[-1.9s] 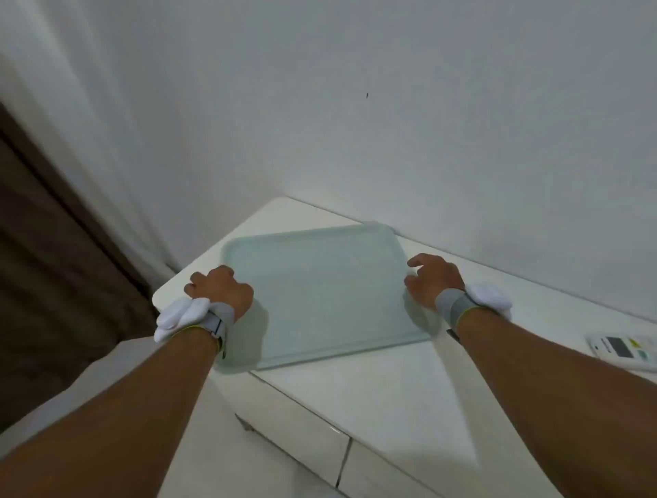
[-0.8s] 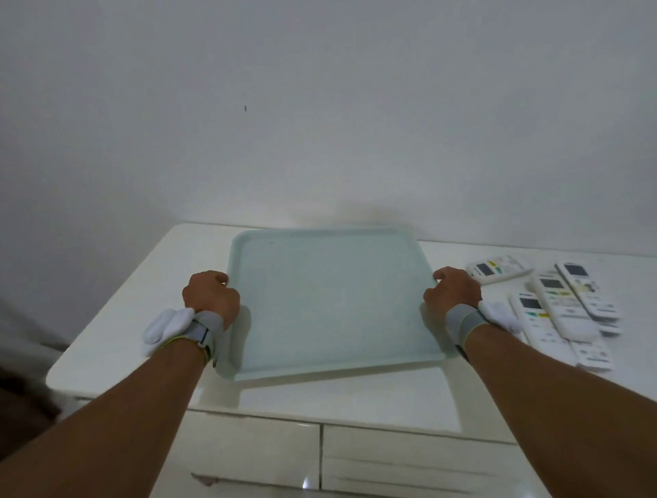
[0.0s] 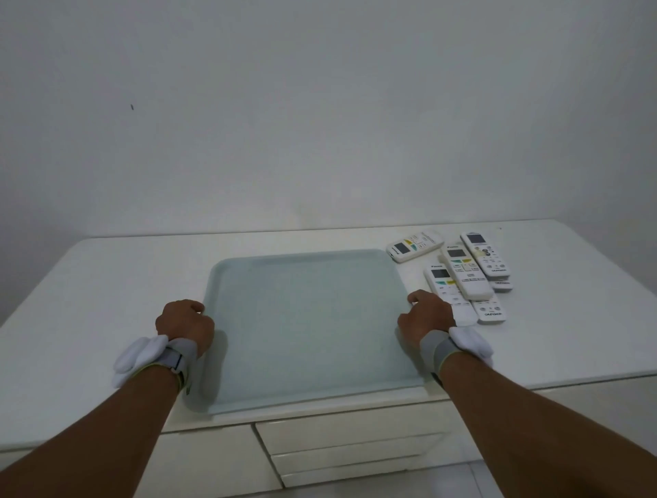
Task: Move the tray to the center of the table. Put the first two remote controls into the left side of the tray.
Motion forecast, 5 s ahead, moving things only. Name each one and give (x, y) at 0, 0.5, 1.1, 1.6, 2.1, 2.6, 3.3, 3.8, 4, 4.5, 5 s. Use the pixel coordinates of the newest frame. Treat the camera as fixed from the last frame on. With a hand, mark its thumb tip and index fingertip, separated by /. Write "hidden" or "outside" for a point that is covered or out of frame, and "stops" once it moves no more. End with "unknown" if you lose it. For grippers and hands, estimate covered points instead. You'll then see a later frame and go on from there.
off-white Daikin remote control: (465, 271) (465, 271) (470, 269) (448, 250) (359, 243) (325, 251) (251, 281) (228, 298) (227, 292) stops
cream Daikin remote control: (415, 245) (415, 245) (415, 245) (415, 245) (415, 245) (418, 241) (345, 239) (297, 283) (286, 288) (259, 288) (257, 286)
left hand: (198, 320)/(200, 309) (316, 245)/(307, 238) (484, 268)/(479, 269) (480, 257)/(451, 255) (379, 251)/(359, 244) (340, 263)/(320, 256) (266, 293)/(244, 285) (242, 306)/(225, 303) (240, 298)/(220, 295) (180, 281)/(182, 298) (247, 258)/(241, 262)
right hand: (407, 311)/(410, 296) (476, 235)/(479, 230) (509, 238)/(504, 234) (503, 224)/(496, 221) (423, 243)/(414, 227) (424, 250)/(414, 232) (333, 251)/(354, 233) (283, 286)/(298, 267) (274, 290)/(287, 272) (254, 286)/(261, 282) (310, 256)/(320, 245)

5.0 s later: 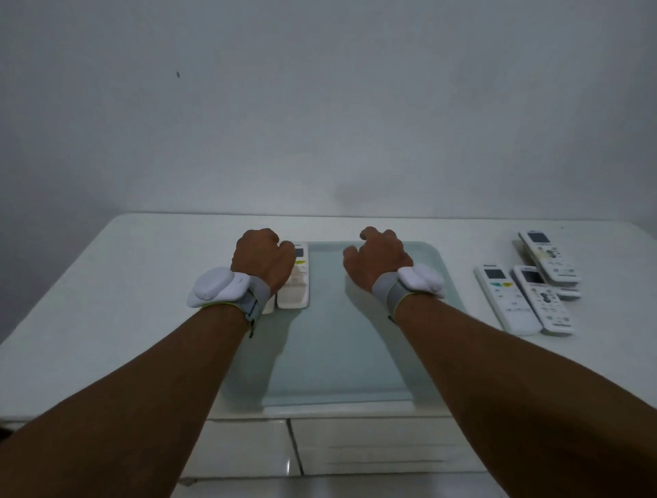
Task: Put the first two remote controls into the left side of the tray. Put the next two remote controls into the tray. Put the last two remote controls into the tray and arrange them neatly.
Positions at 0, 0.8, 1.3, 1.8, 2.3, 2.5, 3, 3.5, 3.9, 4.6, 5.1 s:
white Daikin remote control: (507, 299) (506, 296) (490, 287) (423, 247) (333, 276) (326, 282) (324, 274) stops
white universal remote with yellow stain: (548, 257) (546, 257) (537, 257) (501, 228) (426, 233) (407, 241) (379, 270) (351, 273) stops
white universal remote control: (542, 300) (542, 300) (542, 300) (542, 300) (542, 300) (542, 300) (542, 300) (542, 300) (542, 300) (545, 299) (512, 278)
white universal remote control: (564, 292) (564, 292) (564, 292) (564, 292) (564, 292) (564, 292) (564, 292) (564, 292) (564, 292) (564, 292) (564, 269)
left hand: (287, 244)/(280, 248) (524, 302)/(500, 288) (525, 299)/(496, 284) (447, 262)/(419, 246) (356, 287)/(334, 279) (347, 289)/(326, 282) (343, 274)/(317, 270) (275, 257)/(274, 255) (323, 250)/(318, 246) (562, 296)/(532, 293) (543, 290)/(509, 278)
right hand: (352, 245)/(362, 235) (563, 250)/(561, 240) (536, 261)/(548, 251) (494, 235)/(504, 225) (415, 243)/(429, 231) (401, 252)/(410, 237) (371, 282)/(379, 265) (352, 277)/(350, 267) (390, 249)/(393, 239) (596, 259)/(589, 255) (559, 267)/(561, 258)

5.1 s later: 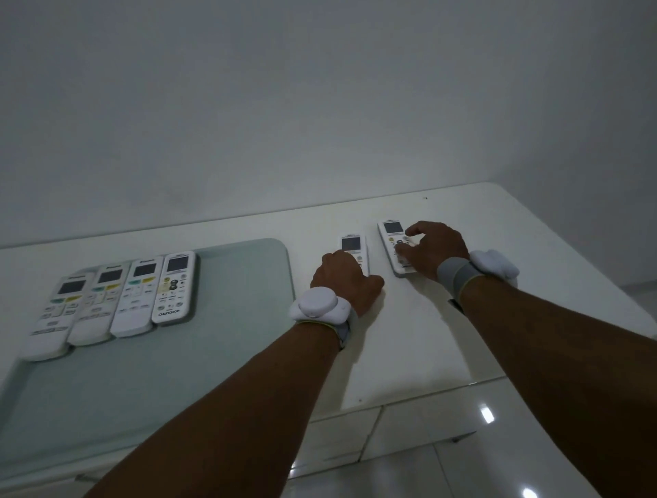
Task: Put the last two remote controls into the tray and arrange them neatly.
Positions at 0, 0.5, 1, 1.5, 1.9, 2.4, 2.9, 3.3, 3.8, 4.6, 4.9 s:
white universal remote control: (354, 264) (271, 244) (211, 282) stops
white universal remote control: (398, 246) (372, 231) (285, 233) (259, 260) (238, 282) (228, 278) (221, 278) (221, 278) (221, 278) (228, 278) (234, 277)
left hand: (373, 274)/(347, 265) (286, 256)/(260, 248) (223, 295)/(213, 292) (218, 284)/(208, 277) (158, 277)/(162, 277) (101, 306)/(111, 290) (48, 362)/(56, 310) (51, 361)/(54, 311) (51, 357)/(51, 308) (53, 359)/(32, 314) (23, 363)/(19, 353)
right hand: (398, 244)/(406, 234) (357, 243)/(373, 220) (271, 248)/(285, 220) (252, 273)/(262, 246) (228, 298)/(243, 272) (229, 276)/(241, 265) (150, 325)/(155, 290) (130, 334)/(136, 295) (107, 335)/(120, 300) (197, 320)/(219, 278) (250, 296)/(272, 266)

